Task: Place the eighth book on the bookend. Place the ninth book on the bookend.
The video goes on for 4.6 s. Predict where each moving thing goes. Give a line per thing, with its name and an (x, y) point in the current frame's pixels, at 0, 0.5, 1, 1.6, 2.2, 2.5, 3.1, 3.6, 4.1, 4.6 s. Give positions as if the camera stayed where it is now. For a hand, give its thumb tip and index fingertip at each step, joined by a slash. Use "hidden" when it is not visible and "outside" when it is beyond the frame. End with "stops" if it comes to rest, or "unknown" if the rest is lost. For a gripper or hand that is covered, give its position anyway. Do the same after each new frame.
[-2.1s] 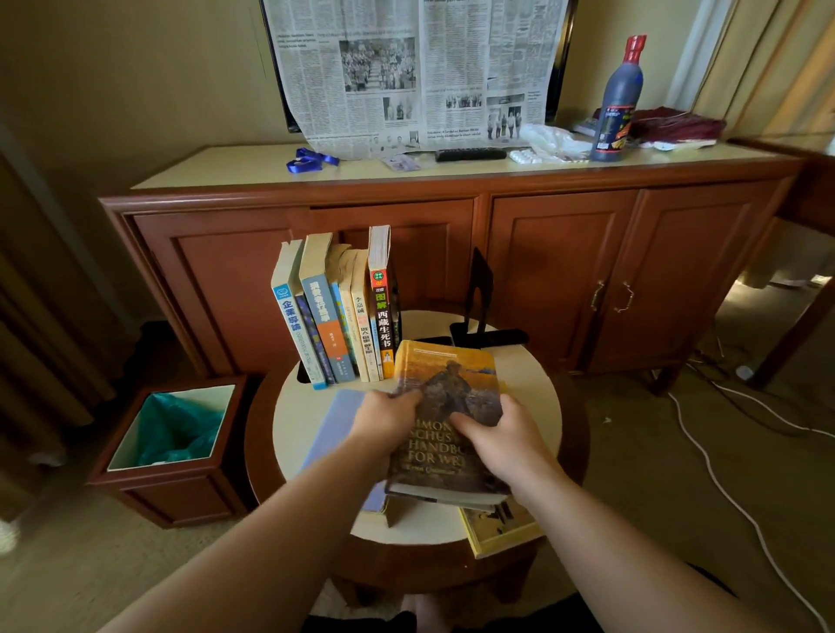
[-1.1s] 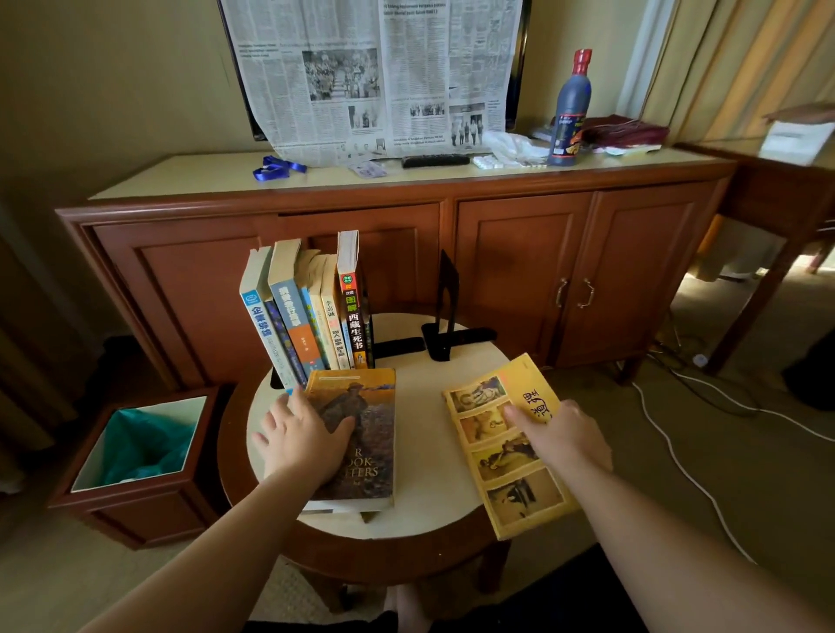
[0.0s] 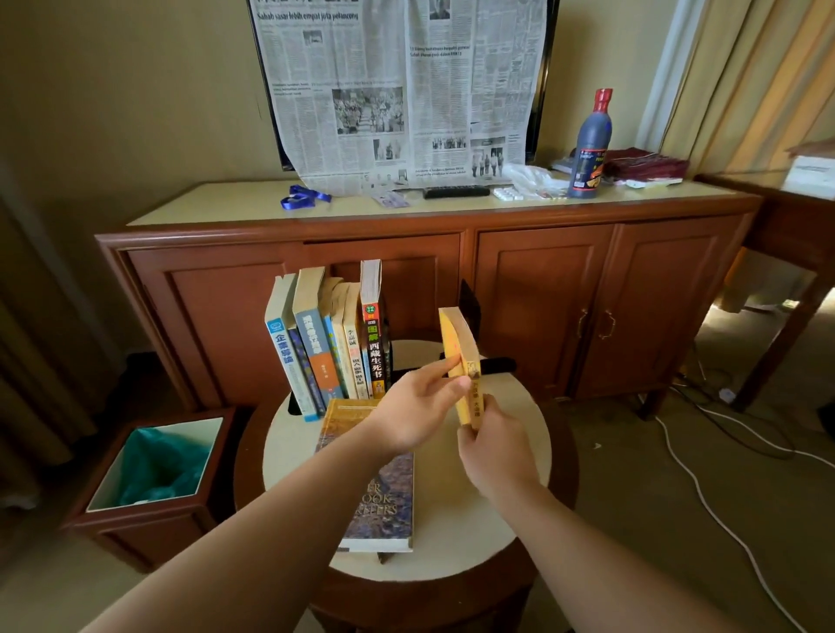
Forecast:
brown and gold Simon & Schuster handbook: (369, 476) (362, 472) (465, 485) stops
yellow paperback with cover pictures: (462, 365) (438, 331) (419, 315) (393, 324) stops
light blue paperback: (334, 479) (334, 479) (334, 479) (353, 483) (355, 491) (355, 491) (361, 481) (372, 402) (429, 359) (420, 329)
left hand: (469, 378)/(469, 364) (342, 437)/(331, 403) (430, 457)/(414, 424) (393, 452)/(379, 407) (362, 440)/(358, 410) (366, 444)/(314, 425) (340, 436)/(337, 443) (390, 361)/(362, 363) (393, 400)/(379, 391) (387, 449)/(362, 410)
right hand: (464, 424)/(469, 406) (439, 358)/(446, 359) (421, 338)/(429, 330) (393, 355)/(397, 363) (389, 375)/(391, 360) (435, 418)/(452, 398) (385, 455)/(391, 428) (360, 457)/(390, 392) (422, 401)/(441, 392) (411, 361)/(429, 350)

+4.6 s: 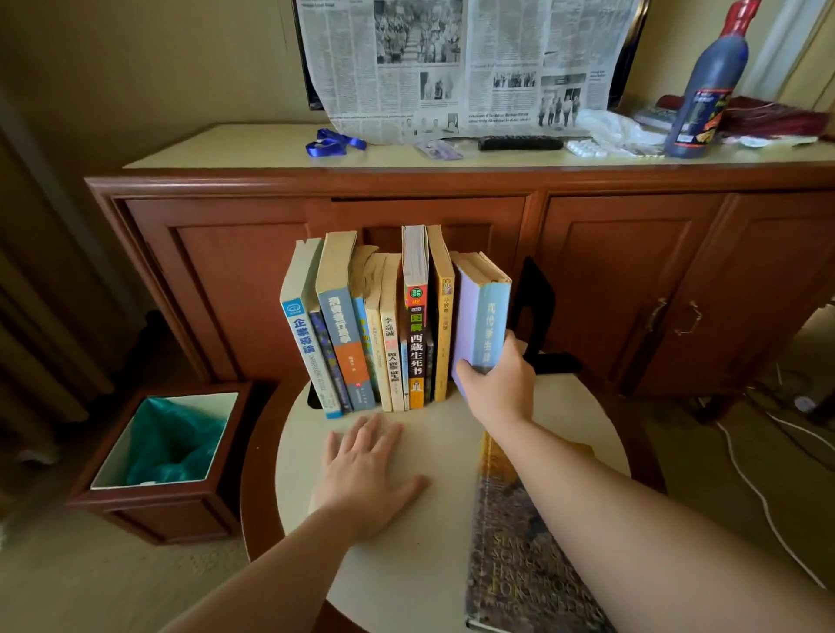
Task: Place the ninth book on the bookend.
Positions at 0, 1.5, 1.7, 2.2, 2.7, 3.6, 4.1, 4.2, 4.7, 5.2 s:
brown and gold Simon & Schuster handbook: (532, 546) (554, 542) (549, 517) (519, 432) (536, 377) (494, 321) stops
light blue paperback: (481, 324) (465, 337) stops
left hand: (426, 467)/(396, 412) (507, 462)/(510, 494) (497, 426)/(487, 437) (512, 353)/(488, 370) (417, 461)/(399, 428) (412, 485)/(398, 428) (411, 485)/(397, 427) (411, 485)/(397, 428) (384, 457)/(385, 431) (355, 423)/(400, 404)
right hand: (461, 359)/(486, 347) (553, 479)/(568, 467) (543, 462)/(549, 412) (492, 490)/(528, 440) (519, 429)/(536, 416) (479, 371)/(496, 343) (469, 403)/(502, 367) (469, 420)/(506, 379) (424, 475)/(440, 427) (422, 473)/(439, 425)

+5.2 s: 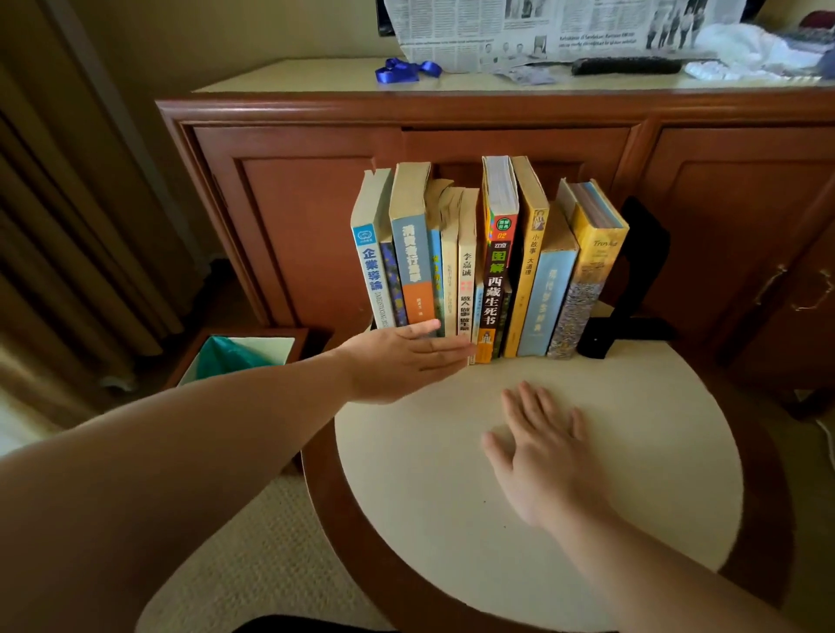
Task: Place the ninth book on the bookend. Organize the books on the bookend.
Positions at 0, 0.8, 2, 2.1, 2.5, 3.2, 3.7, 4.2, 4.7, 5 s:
left hand: (418, 371)/(468, 356) (438, 370)/(473, 340) (493, 369)/(530, 345) (492, 370)/(526, 343) (494, 369)/(523, 338) (498, 358)/(520, 334) (440, 271)/(437, 205) (454, 254)/(435, 241) (442, 224)/(437, 230) (440, 221)/(441, 225)

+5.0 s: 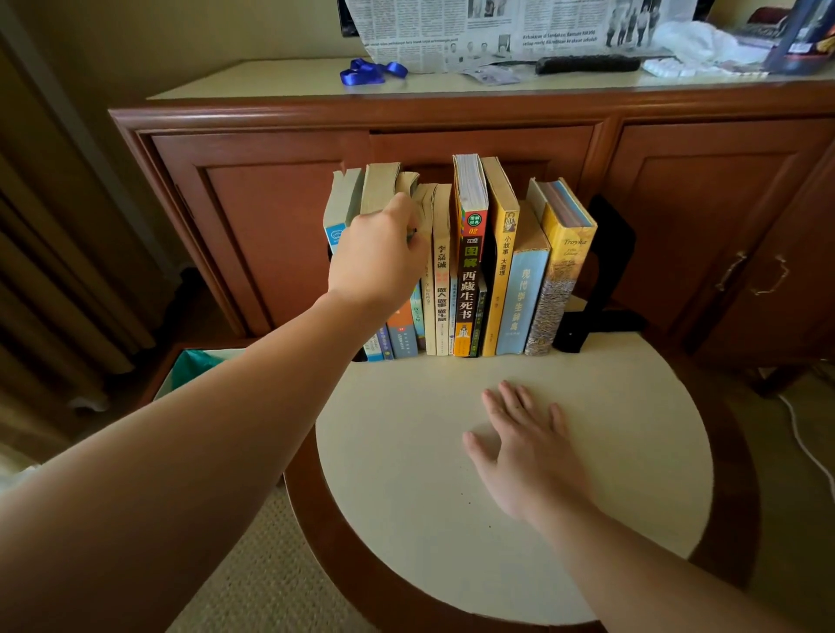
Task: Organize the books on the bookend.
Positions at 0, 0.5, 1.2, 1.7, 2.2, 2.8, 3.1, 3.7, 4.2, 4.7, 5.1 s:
left hand: (410, 226)/(410, 230) (406, 217)/(409, 240) (403, 246)/(410, 243) (406, 264)/(409, 226) (410, 268)/(393, 190) (403, 265)/(392, 201) (415, 253)/(402, 193) (420, 290)/(407, 229) (442, 280)/(432, 212) (458, 316)/(446, 243) (436, 371)/(377, 338)
right hand: (473, 427)/(488, 381) (472, 427)/(489, 382) (472, 426)/(489, 382) (474, 426)/(489, 381) (474, 427)/(489, 382) (473, 425)/(489, 381) (473, 425)/(489, 382) (473, 427)/(489, 383) (473, 427)/(489, 383) (489, 409)/(508, 378) (507, 354)/(567, 316)

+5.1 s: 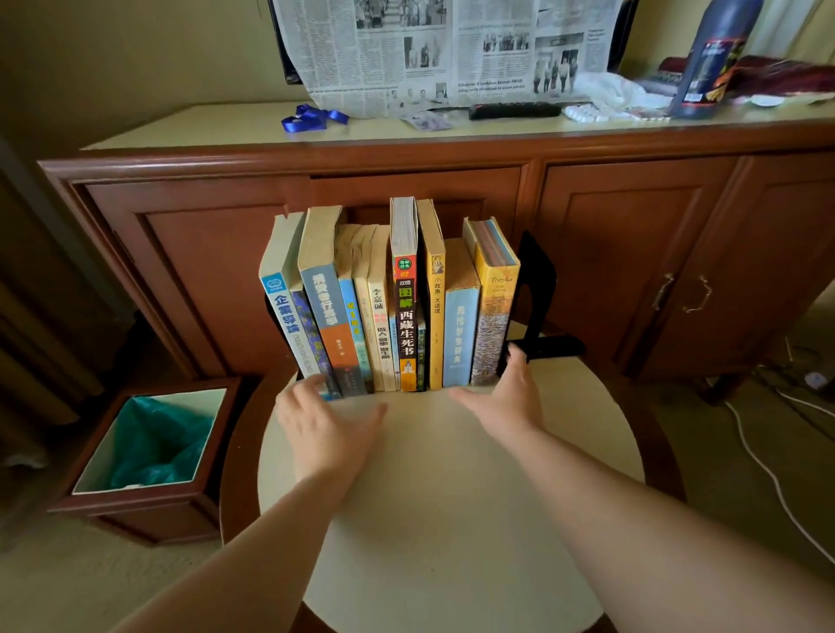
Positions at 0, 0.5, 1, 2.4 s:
left hand: (381, 410)/(322, 380) (369, 392)/(324, 338) (349, 363)/(313, 317) (367, 370)/(342, 339)
right hand: (452, 388)/(509, 346) (423, 380)/(497, 334) (439, 342)/(480, 305) (413, 369)/(478, 341)

